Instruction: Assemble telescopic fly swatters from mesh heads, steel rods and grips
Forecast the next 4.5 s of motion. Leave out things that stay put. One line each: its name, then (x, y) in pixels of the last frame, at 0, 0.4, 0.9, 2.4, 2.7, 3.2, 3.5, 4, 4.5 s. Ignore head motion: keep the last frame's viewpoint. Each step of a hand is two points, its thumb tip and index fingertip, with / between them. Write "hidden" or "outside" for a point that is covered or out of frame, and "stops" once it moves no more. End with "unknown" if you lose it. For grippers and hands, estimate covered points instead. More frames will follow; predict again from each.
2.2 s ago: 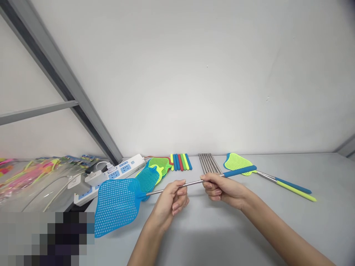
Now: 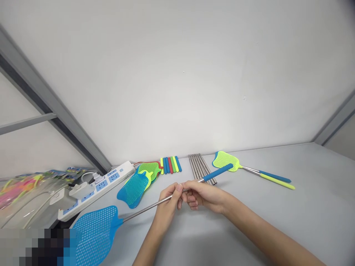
blue telescopic fly swatter: (162, 201) (160, 202) (160, 200) (156, 195) (156, 196) (156, 195) (157, 195) (156, 195) (159, 201)
left hand: (182, 185)/(183, 201) (182, 185)/(185, 199) (179, 183)/(186, 199) (174, 180)/(169, 200) (173, 180)/(169, 199) (173, 181)/(167, 200) (172, 181)/(166, 199) (171, 180)/(165, 199) (180, 185)/(176, 198)
right hand: (182, 186)/(188, 201) (183, 185)/(189, 200) (183, 184)/(188, 199) (182, 183)/(189, 189) (182, 182)/(190, 188) (184, 182)/(193, 187) (185, 181)/(194, 185) (187, 180)/(196, 184) (187, 178)/(199, 189)

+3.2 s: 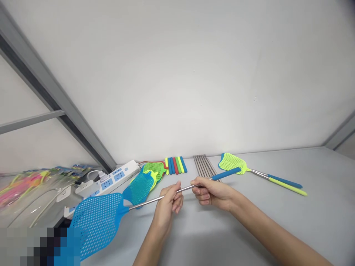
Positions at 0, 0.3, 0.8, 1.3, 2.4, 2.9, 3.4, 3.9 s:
blue telescopic fly swatter: (164, 197) (165, 196) (164, 196) (167, 203) (169, 176) (167, 181) (167, 181) (161, 196)
left hand: (181, 182)/(175, 201) (181, 182)/(175, 201) (179, 181)/(173, 201) (188, 186)/(184, 200) (186, 191)/(187, 190) (175, 187)/(174, 171) (179, 187)/(185, 184) (185, 188)/(189, 177)
right hand: (193, 184)/(202, 189) (193, 183)/(203, 187) (195, 182)/(206, 187) (196, 180)/(208, 191) (201, 168)/(206, 184) (199, 170)/(205, 187) (200, 170)/(205, 187) (195, 177)/(200, 198)

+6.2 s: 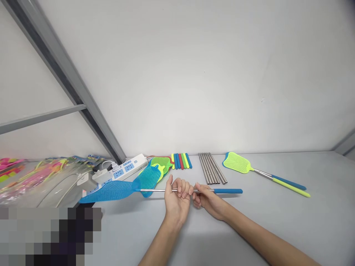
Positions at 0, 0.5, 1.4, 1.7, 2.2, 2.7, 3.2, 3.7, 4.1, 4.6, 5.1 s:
left hand: (173, 176)/(177, 192) (175, 177)/(177, 193) (172, 176)/(174, 185) (172, 177)/(175, 187) (173, 178)/(176, 188) (171, 178)/(175, 189) (169, 178)/(174, 188) (170, 178)/(174, 187) (155, 181)/(175, 185) (157, 183)/(176, 182) (156, 180)/(173, 183)
right hand: (197, 184)/(195, 197) (197, 187)/(193, 203) (195, 188)/(191, 204) (197, 186)/(190, 205) (197, 188)/(190, 207) (194, 191)/(192, 209) (192, 193)/(193, 209) (193, 193)/(201, 207) (195, 191)/(201, 205) (196, 189)/(200, 205) (194, 192)/(199, 207)

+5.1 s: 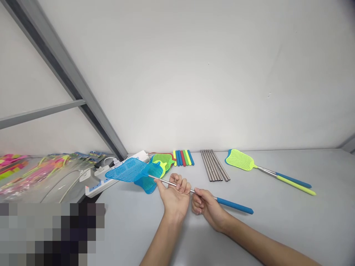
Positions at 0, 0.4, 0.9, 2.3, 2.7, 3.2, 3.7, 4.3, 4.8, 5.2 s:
blue telescopic fly swatter: (174, 184) (171, 188) (172, 189) (180, 191) (178, 190) (176, 190) (176, 190) (182, 185) (182, 185) (181, 189)
left hand: (158, 177)/(176, 180) (153, 181)/(173, 186) (152, 184)/(171, 188) (152, 182)/(172, 187) (150, 183)/(171, 187) (146, 185)/(168, 188) (146, 184)/(168, 187) (155, 180)/(178, 177) (196, 178)/(202, 187) (207, 184)/(207, 198)
right hand: (197, 190)/(202, 204) (196, 191)/(203, 204) (197, 192)/(205, 203) (208, 194)/(217, 206) (210, 192)/(219, 205) (211, 192)/(220, 205) (212, 192)/(222, 204) (217, 187)/(226, 201) (220, 185)/(228, 201) (219, 187)/(227, 204)

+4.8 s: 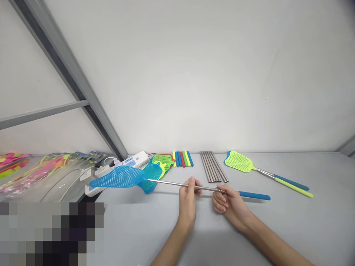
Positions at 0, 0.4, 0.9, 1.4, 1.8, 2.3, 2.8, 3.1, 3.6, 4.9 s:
blue telescopic fly swatter: (181, 185) (180, 189) (180, 196) (180, 200) (179, 201) (180, 204) (184, 200) (184, 201) (183, 198) (182, 196)
left hand: (194, 178)/(201, 187) (205, 184)/(206, 198) (208, 188)/(209, 207) (214, 192)/(215, 211) (213, 193)/(218, 210) (210, 191)/(215, 194) (204, 187)/(214, 198) (203, 187)/(214, 199) (203, 186)/(213, 197) (199, 185)/(213, 193)
right hand: (219, 186)/(227, 201) (217, 187)/(225, 204) (215, 191)/(222, 208) (216, 192)/(224, 209) (215, 191)/(222, 209) (217, 187)/(220, 200) (221, 182)/(225, 195) (221, 182)/(225, 195) (220, 181)/(223, 196) (220, 183)/(220, 204)

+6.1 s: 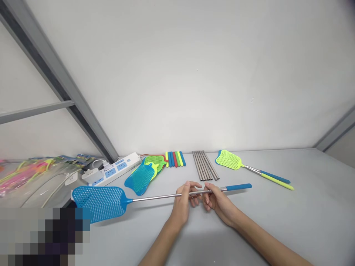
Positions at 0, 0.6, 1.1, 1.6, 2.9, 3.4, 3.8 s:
left hand: (190, 182)/(202, 189) (196, 184)/(201, 199) (200, 188)/(209, 206) (202, 189)/(203, 207) (201, 187)/(210, 210) (197, 185)/(206, 211) (193, 183)/(205, 208)
right hand: (207, 183)/(210, 202) (208, 184)/(208, 204) (207, 186)/(210, 205) (205, 189)/(206, 204) (207, 187)/(209, 210) (206, 188)/(212, 209) (207, 188)/(212, 207)

